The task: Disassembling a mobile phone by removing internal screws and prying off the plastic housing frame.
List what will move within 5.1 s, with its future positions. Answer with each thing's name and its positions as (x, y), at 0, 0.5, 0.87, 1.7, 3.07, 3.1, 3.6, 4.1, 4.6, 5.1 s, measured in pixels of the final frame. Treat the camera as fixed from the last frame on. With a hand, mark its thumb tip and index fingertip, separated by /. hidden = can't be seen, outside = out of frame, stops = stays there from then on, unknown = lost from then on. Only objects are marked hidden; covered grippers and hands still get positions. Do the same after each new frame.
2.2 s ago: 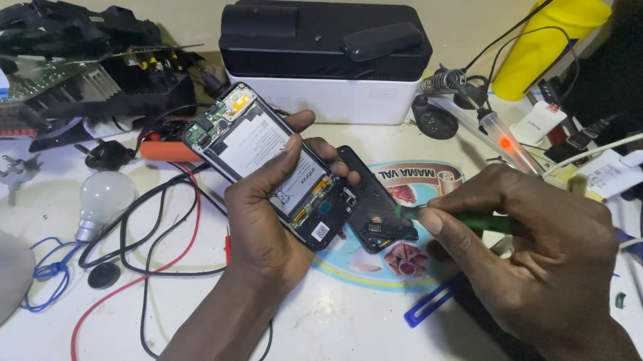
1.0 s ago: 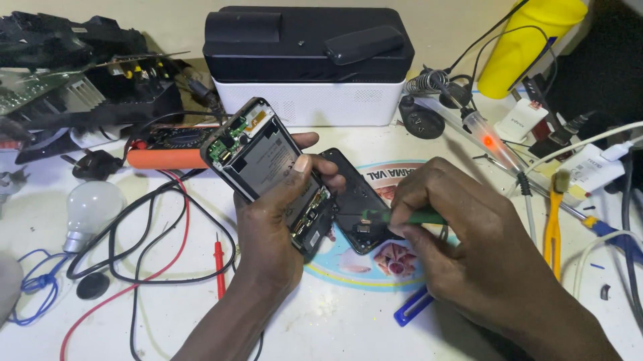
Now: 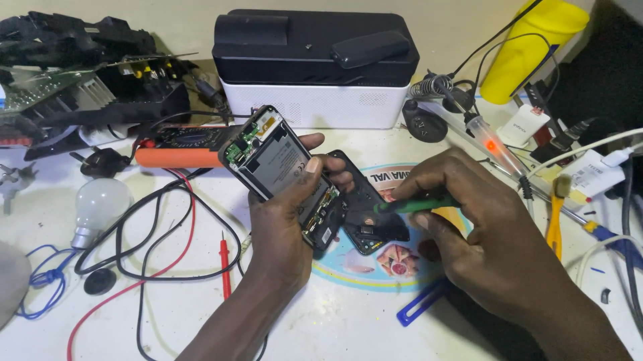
opened smartphone with exposed battery: (283, 180) (286, 180) (284, 180) (292, 181) (295, 179) stops
green-handled screwdriver: (407, 206) (414, 205) (414, 203) (410, 193) (447, 172) (447, 173) (441, 172) (472, 175) (463, 175) (463, 175)
small black plastic motherboard cover: (327, 227) (330, 224) (330, 224) (353, 209) (397, 199) (398, 200) (404, 191) (341, 266) stops
left hand: (318, 163)/(318, 141) (323, 165)/(320, 142) (323, 164)/(318, 141) (339, 187)/(312, 151) (349, 199)/(323, 148) (352, 202)/(325, 148) (343, 199)/(319, 139) (338, 201)/(325, 133) (343, 204)/(331, 136) (339, 200)/(326, 130)
right hand: (423, 222)/(396, 198) (407, 209)/(413, 193) (399, 221)/(401, 192) (365, 214)/(399, 230) (383, 212)/(428, 209) (380, 213)/(426, 208) (390, 203)/(431, 207) (394, 207)/(446, 225) (391, 200)/(441, 221) (391, 203)/(442, 217)

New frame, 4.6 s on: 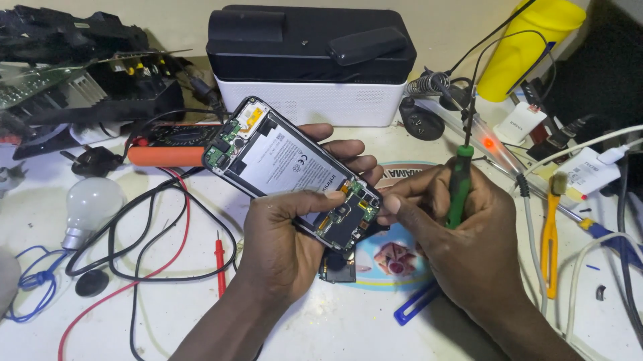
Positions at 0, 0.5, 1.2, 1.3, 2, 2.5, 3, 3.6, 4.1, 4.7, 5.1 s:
opened smartphone with exposed battery: (292, 174) (291, 173) (304, 179) (294, 172) (234, 161) (235, 160) (241, 163) (341, 176) (359, 187) (347, 182) (355, 185)
green-handled screwdriver: (461, 173) (462, 173) (451, 175) (468, 169) (364, 231) (389, 211) (427, 182) (444, 173) (438, 172) (446, 168) (432, 173)
small black plastic motherboard cover: (339, 266) (339, 266) (339, 266) (339, 266) (333, 260) (345, 257) (350, 249) (366, 236) (372, 236) (372, 250) (367, 244)
left hand: (339, 204)/(327, 134) (336, 199)/(322, 128) (362, 214)/(355, 148) (352, 210)/(344, 139) (288, 174)/(270, 120) (286, 171)/(269, 119) (290, 171)/(276, 124) (359, 209)/(367, 189) (359, 218)/(366, 205) (369, 217)/(372, 190) (357, 214)/(356, 204)
right hand: (388, 199)/(439, 220) (388, 202)/(440, 216) (388, 212)/(414, 221) (412, 220)/(451, 205) (342, 285)/(340, 232) (353, 261)/(357, 229) (369, 232)/(378, 214) (380, 206)/(385, 206) (381, 212)/(423, 208) (384, 220)/(432, 207) (369, 210)/(392, 207)

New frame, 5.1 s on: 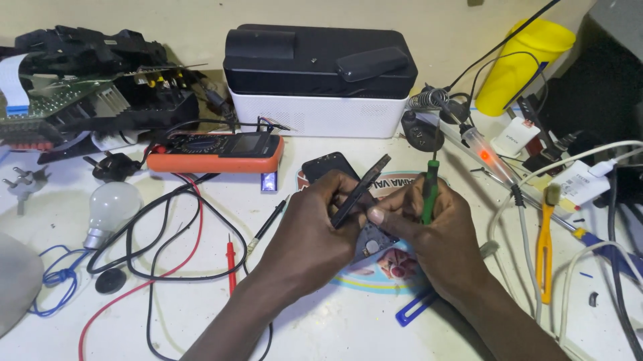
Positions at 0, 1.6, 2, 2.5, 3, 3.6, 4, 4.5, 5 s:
opened smartphone with exposed battery: (360, 192) (289, 170) (309, 163) (340, 176) (340, 196) (343, 189) (357, 200) (356, 200) (364, 200)
green-handled screwdriver: (431, 182) (297, 288) (392, 169) (433, 155) (426, 155) (452, 173) (453, 172) (434, 194) (445, 169)
left hand: (361, 219)/(360, 209) (317, 164)/(323, 135) (323, 151)/(298, 122) (281, 142)/(337, 156) (313, 183)/(335, 171) (328, 171)/(360, 167) (351, 192)/(365, 164) (336, 189)/(357, 169) (337, 175)/(363, 162)
right hand: (372, 216)/(393, 212) (324, 284)/(318, 289) (351, 179)/(383, 197) (385, 167)/(421, 177) (387, 164)/(411, 182) (386, 171)/(415, 187) (381, 183)/(427, 209) (369, 196)/(407, 219) (388, 177)/(422, 188)

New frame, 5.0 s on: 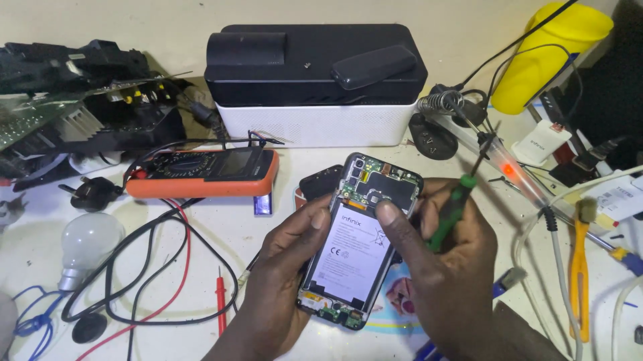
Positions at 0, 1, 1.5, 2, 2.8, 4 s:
opened smartphone with exposed battery: (360, 241) (363, 261) (373, 255) (365, 264) (350, 260) (352, 273)
green-handled screwdriver: (455, 205) (458, 204) (466, 199) (452, 192) (452, 202) (430, 204)
left hand: (326, 214)/(359, 191) (335, 219)/(331, 217) (342, 228)/(333, 202) (345, 225)/(352, 208) (369, 246)/(368, 219) (371, 256)/(379, 229)
right hand: (387, 212)/(428, 227) (383, 222)/(437, 250) (390, 218)/(444, 242) (398, 205)/(428, 229) (388, 207)/(398, 185) (374, 236)/(386, 231)

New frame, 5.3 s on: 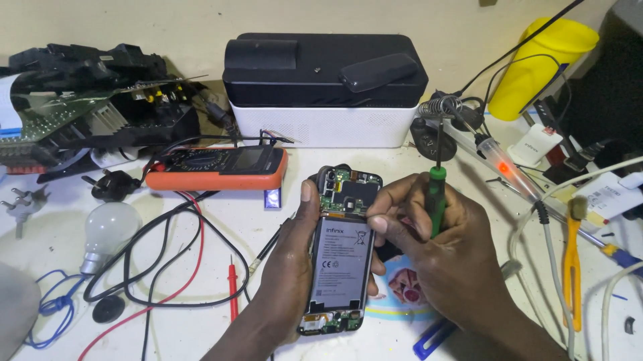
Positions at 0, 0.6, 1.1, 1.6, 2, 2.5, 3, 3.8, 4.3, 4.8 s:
opened smartphone with exposed battery: (342, 251) (328, 240) (315, 225) (321, 229) (318, 230) (335, 220) (340, 225) (339, 234) (339, 233) (344, 224)
green-handled screwdriver: (436, 192) (447, 175) (409, 201) (394, 199) (376, 189) stops
left hand: (304, 184)/(378, 240) (281, 180)/(369, 220) (323, 201)/(329, 190) (324, 195)/(328, 192) (308, 188)/(298, 177) (338, 209)/(321, 174) (342, 213)/(329, 185) (314, 193)/(300, 191) (335, 201)/(331, 190) (326, 203)/(339, 190)
right hand: (371, 218)/(404, 225) (395, 190)/(414, 204) (402, 207)/(405, 194) (400, 201)/(403, 188) (368, 210)/(365, 215) (360, 216)/(358, 223) (355, 219)/(362, 228) (353, 215)/(365, 232) (354, 212)/(368, 233) (367, 209)/(366, 224)

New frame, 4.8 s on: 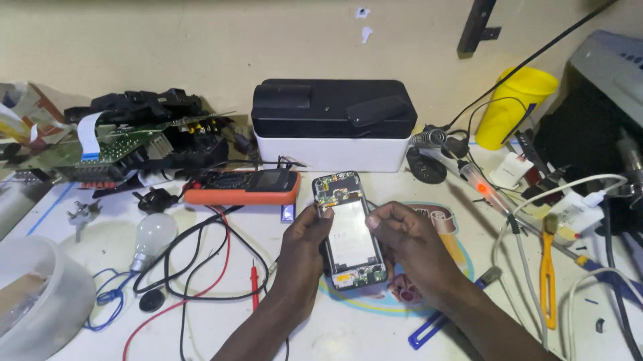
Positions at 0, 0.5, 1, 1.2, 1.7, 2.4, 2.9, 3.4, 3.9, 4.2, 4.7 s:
opened smartphone with exposed battery: (349, 231) (346, 220) (332, 216) (331, 213) (350, 227) (358, 224) (348, 224) (332, 216) (334, 220) (330, 215) (332, 213)
left hand: (334, 213)/(345, 203) (327, 202)/(344, 205) (308, 190)/(345, 189) (299, 191)/(340, 187) (352, 212)/(357, 185) (359, 217)/(358, 188) (318, 201)/(368, 206) (301, 196)/(354, 198) (302, 199)/(349, 198) (300, 193)/(352, 192) (300, 195)/(354, 198)
right hand: (367, 219)/(366, 231) (373, 216)/(370, 228) (356, 239)/(354, 207) (355, 237)/(361, 209) (364, 225)/(369, 203) (387, 202)/(382, 208) (379, 216)/(381, 212) (349, 253)/(356, 250) (365, 256)/(360, 256) (357, 247)/(374, 242) (361, 248)/(361, 250)

